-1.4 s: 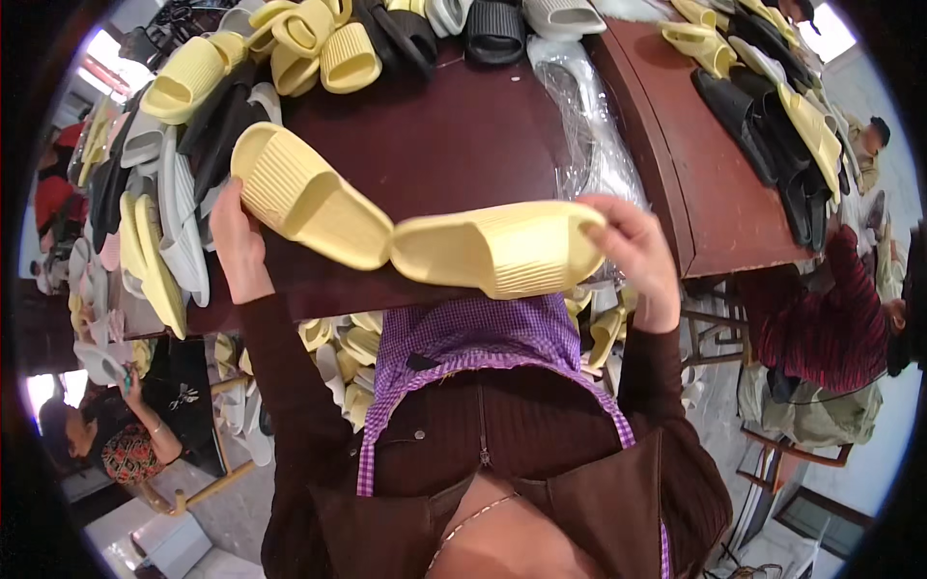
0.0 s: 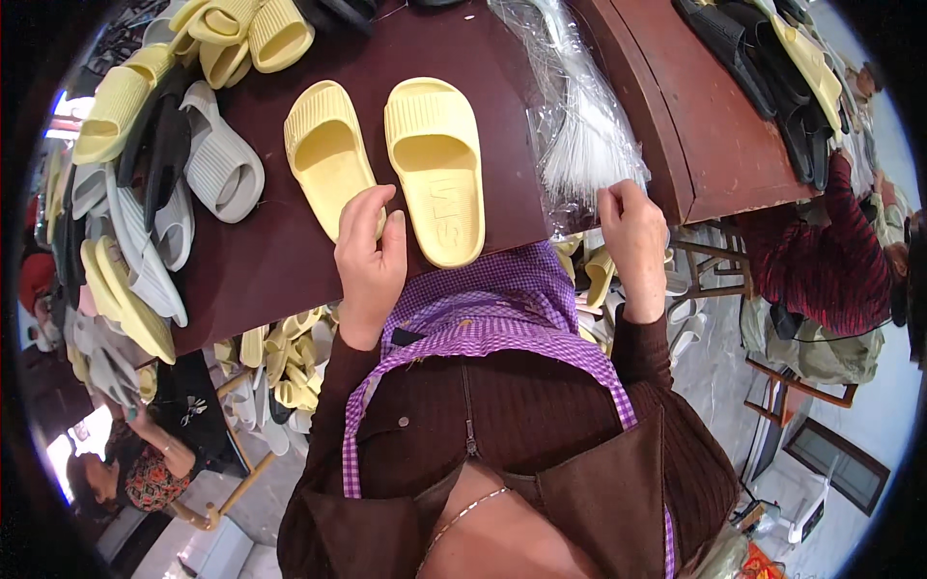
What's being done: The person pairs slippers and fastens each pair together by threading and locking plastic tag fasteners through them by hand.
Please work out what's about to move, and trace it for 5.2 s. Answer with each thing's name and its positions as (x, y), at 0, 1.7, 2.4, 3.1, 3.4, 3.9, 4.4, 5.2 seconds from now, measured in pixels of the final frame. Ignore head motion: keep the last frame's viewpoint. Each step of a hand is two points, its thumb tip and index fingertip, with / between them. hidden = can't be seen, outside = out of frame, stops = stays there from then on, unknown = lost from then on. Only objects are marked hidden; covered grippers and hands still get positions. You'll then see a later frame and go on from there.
thin clear plastic tag fastener: hidden (506, 210) (461, 236) (394, 274) (403, 229) (391, 244) (398, 281) (381, 147)
left hand: (394, 213)/(389, 193) (430, 255)/(435, 255) (431, 274)/(437, 266) (361, 314)/(352, 319) (395, 265)/(390, 285) (373, 317)/(370, 334) (375, 323)/(370, 341) (360, 153)/(354, 155)
right hand: (606, 192)/(614, 200) (569, 156)/(571, 116) (472, 257)/(452, 246) (458, 188)/(448, 178) (459, 168)/(447, 155) (440, 212)/(421, 197) (435, 259)/(439, 255) (475, 89)/(481, 86)

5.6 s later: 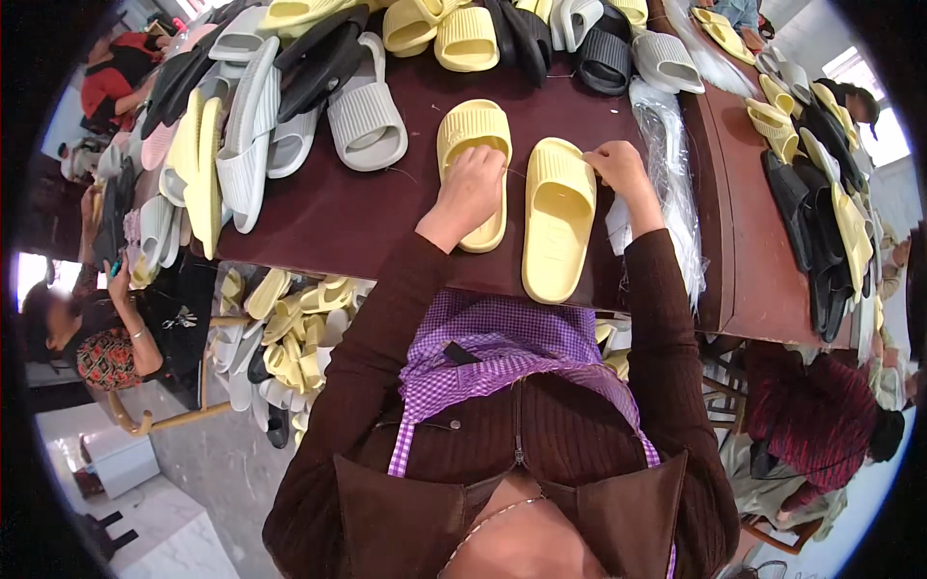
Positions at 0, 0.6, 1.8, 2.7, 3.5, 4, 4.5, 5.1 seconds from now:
yellow ribbed slipper: (474, 165) (474, 165) (473, 168) (483, 211) stops
thin clear plastic tag fastener: (519, 174) (543, 109) hidden (530, 118) (537, 127) (536, 121) (532, 131) (534, 133)
left hand: (499, 167)/(496, 168) (505, 168)/(502, 164) (505, 164)/(504, 156) (527, 117)/(525, 115) (527, 125)/(533, 121) (527, 121)/(530, 122) (527, 122)/(531, 128) (532, 129)/(533, 133)
right hand: (586, 151)/(592, 157) (536, 68)/(535, 76) (446, 105)/(446, 102) (548, 100)/(543, 100) (545, 128)/(542, 122) (549, 130)/(544, 125) (539, 134)/(536, 130) (539, 137)/(536, 133)

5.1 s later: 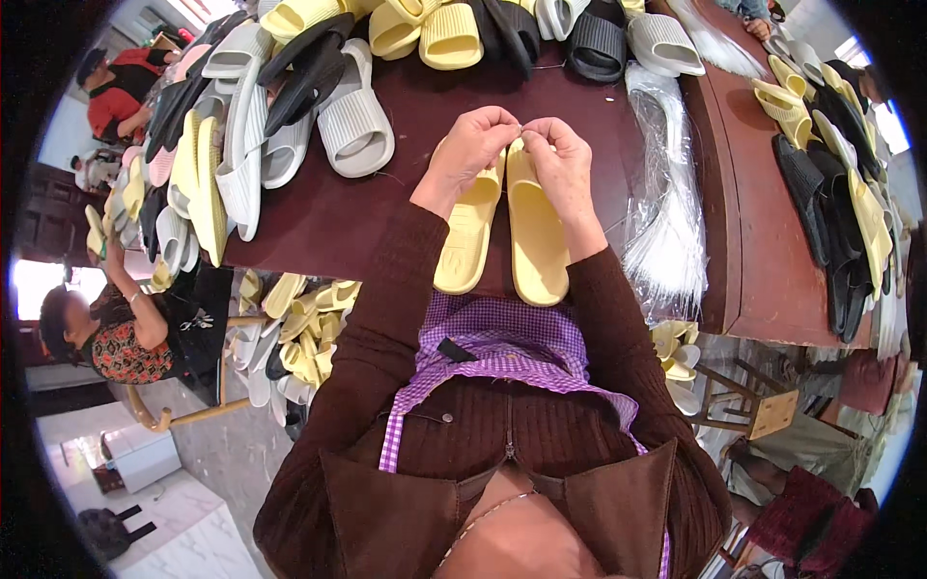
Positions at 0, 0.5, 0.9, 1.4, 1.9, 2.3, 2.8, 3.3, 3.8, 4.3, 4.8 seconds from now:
yellow ribbed slipper: (469, 217) (459, 211) (490, 203) (789, 163) (786, 218) stops
yellow ribbed slipper: (536, 223) (536, 219) (556, 195) (840, 165) (829, 236) (824, 246) stops
black ribbed slipper: (306, 90) (306, 90) (306, 90) (306, 90) (311, 59) (243, 65) (419, 176) (462, 202) (503, 207) (569, 256) (552, 218)
black ribbed slipper: hidden hidden hidden hidden hidden outside (484, 98) (472, 124) (481, 121) (471, 179) (471, 179)
thin clear plastic tag fastener: (520, 130) (505, 124) (493, 120) hidden hidden hidden hidden hidden hidden hidden hidden
left hand: (518, 127)/(520, 130) (420, 133)/(419, 127) (435, 169)/(435, 161) (291, 118)/(257, 81) (294, 76)/(287, 63) (173, 113)/(187, 87) (383, 219)/(398, 196) (467, 276)/(484, 252) (443, 247)/(492, 233) (419, 226)/(448, 211) (438, 264)/(456, 245)
right hand: (526, 134)/(522, 130) (534, 203)/(541, 193) (517, 182)/(540, 190) (822, 159)/(826, 166) (811, 195)/(815, 191) (743, 221)/(741, 208) (495, 247)/(493, 217) (498, 250)/(503, 221) (555, 265)/(541, 243) (682, 262)/(667, 232) (599, 69)/(602, 52)

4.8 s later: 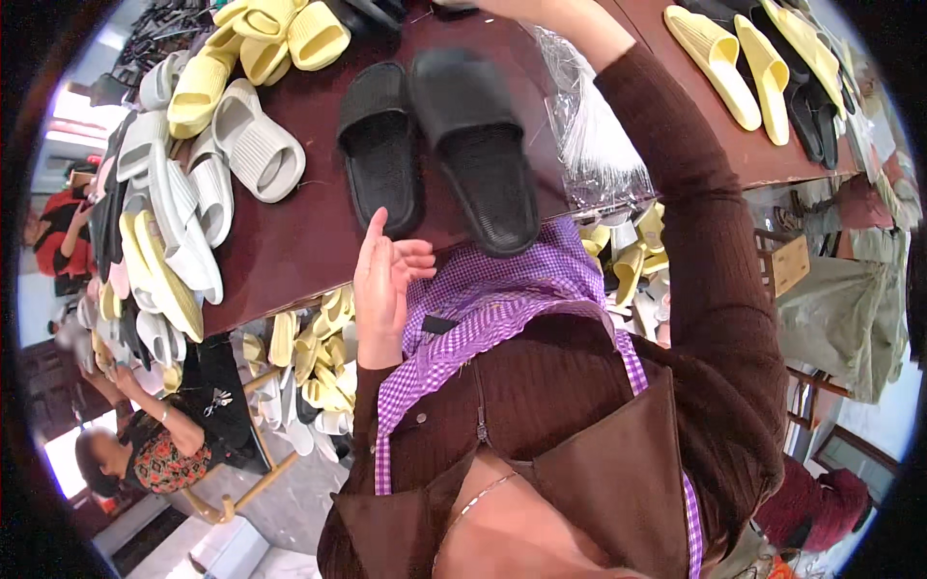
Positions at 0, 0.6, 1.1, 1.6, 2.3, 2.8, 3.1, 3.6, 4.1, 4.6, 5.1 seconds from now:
thin clear plastic tag fastener: hidden hidden (548, 182) (539, 110) (317, 246) (475, 183) (478, 202) (452, 240) (450, 181) (450, 136) (445, 152)
left hand: (383, 238)/(396, 214) (456, 218)/(464, 203) (514, 164)/(519, 142) (531, 146)/(535, 147) (277, 256)/(287, 249) (452, 226)/(456, 215) (448, 238)/(449, 227) (415, 260)/(414, 255) (412, 141)/(408, 140) (421, 145)/(407, 150) (401, 164)/(392, 176)
right hand: outside (564, 109)/(553, 103) (575, 165)/(567, 158) (560, 137)/(556, 104) (579, 122)/(574, 85) (491, 203)/(479, 186) (519, 179)/(513, 172) (499, 181)/(496, 180) (494, 104)/(491, 96) (500, 62)/(518, 70) (508, 66)/(525, 76)

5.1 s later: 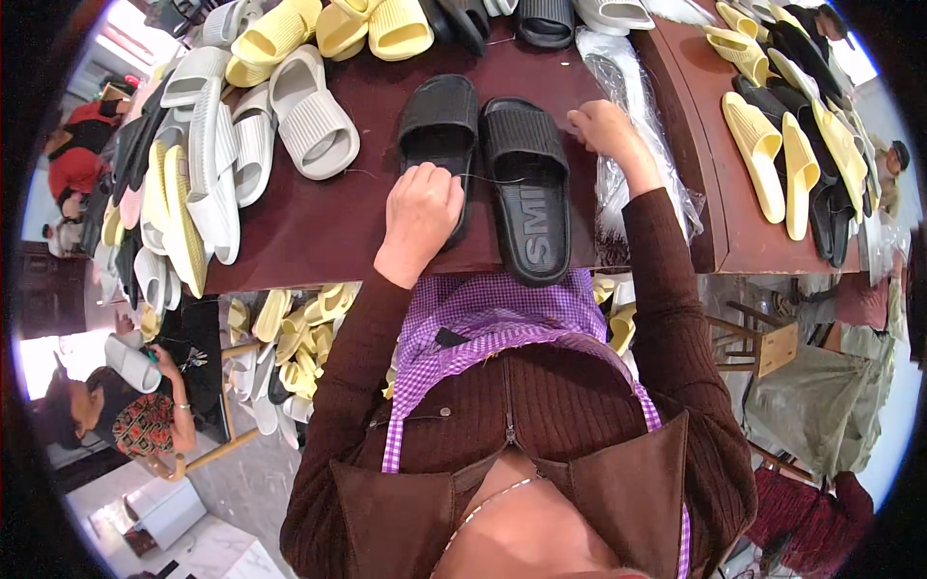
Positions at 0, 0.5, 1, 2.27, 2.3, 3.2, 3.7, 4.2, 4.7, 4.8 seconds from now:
black ribbed slipper: (527, 188) (527, 188) (527, 188) (527, 188) (527, 188) (527, 188) (527, 188) (522, 199) (525, 213) (524, 214)
black ribbed slipper: (437, 155) (437, 155) (437, 155) (437, 155) (437, 155) (437, 155) (437, 148) (436, 198) (446, 212) (445, 213)
thin clear plastic tag fastener: (495, 179) (486, 176) (491, 176) (491, 173) (491, 173) (488, 89) (476, 89) (482, 89) (498, 95) (499, 98)
left hand: (455, 181)/(444, 190) (451, 196)/(444, 209) (467, 176)/(456, 188) (470, 185)/(455, 203) (471, 186)/(457, 203) (468, 154)/(464, 148) (469, 150)/(470, 139) (483, 89)/(489, 90) (489, 94)/(494, 96) (491, 96)/(496, 98)
right hand: (570, 113)/(582, 125) (563, 111)/(576, 125) (560, 110)/(569, 127) (550, 105)/(557, 118) (550, 104)/(557, 117) (481, 57)/(479, 57) (468, 63)/(465, 65) (485, 76)/(483, 77) (515, 97)/(511, 95) (511, 102)/(506, 98)

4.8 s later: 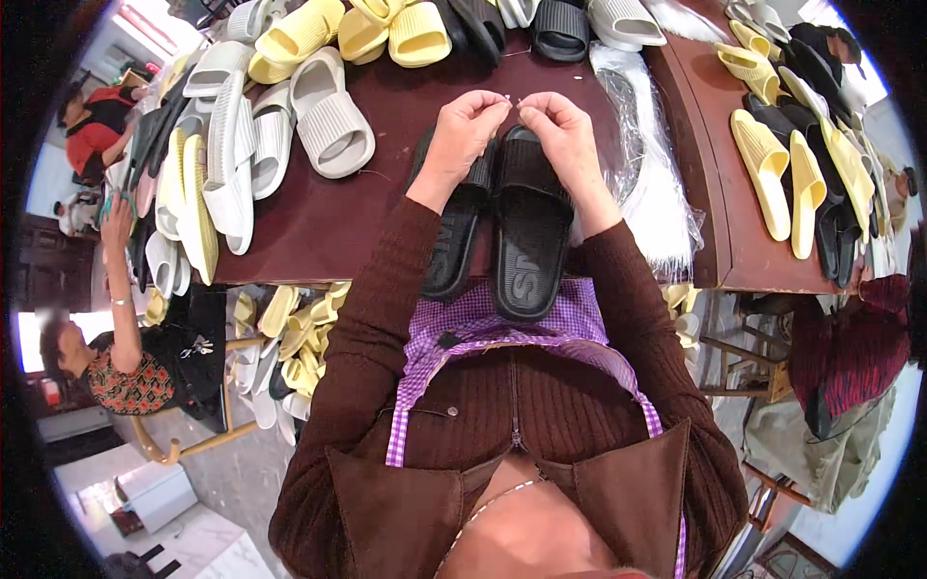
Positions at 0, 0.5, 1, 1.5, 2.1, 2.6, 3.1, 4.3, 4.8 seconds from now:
black ribbed slipper: (532, 221) (530, 222) (531, 224) (528, 228) (539, 199) (602, 124) (820, 104) (810, 130) (810, 130)
black ribbed slipper: (455, 216) (454, 215) (455, 216) (450, 218) (462, 191) (525, 140) (788, 103) (777, 109) (777, 109)
light grey ribbed slipper: (330, 116) (330, 116) (330, 116) (330, 116) (330, 116) (330, 116) (330, 116) (467, 154) (511, 234)
left hand: (505, 105)/(509, 107) (508, 107)/(512, 110) (508, 110)/(513, 112) (508, 121)/(515, 122) (414, 158)/(417, 156) (390, 165)/(397, 159) (325, 163)/(310, 168) (419, 186)/(389, 165) (295, 187)/(288, 167)
right hand: (524, 111)/(519, 108) (522, 114)/(521, 112) (522, 116)/(522, 113) (520, 119)/(521, 120) (497, 208)/(518, 190) (589, 127)/(604, 133) (796, 86)/(798, 76) (523, 201)/(516, 187) (599, 215)/(593, 192)

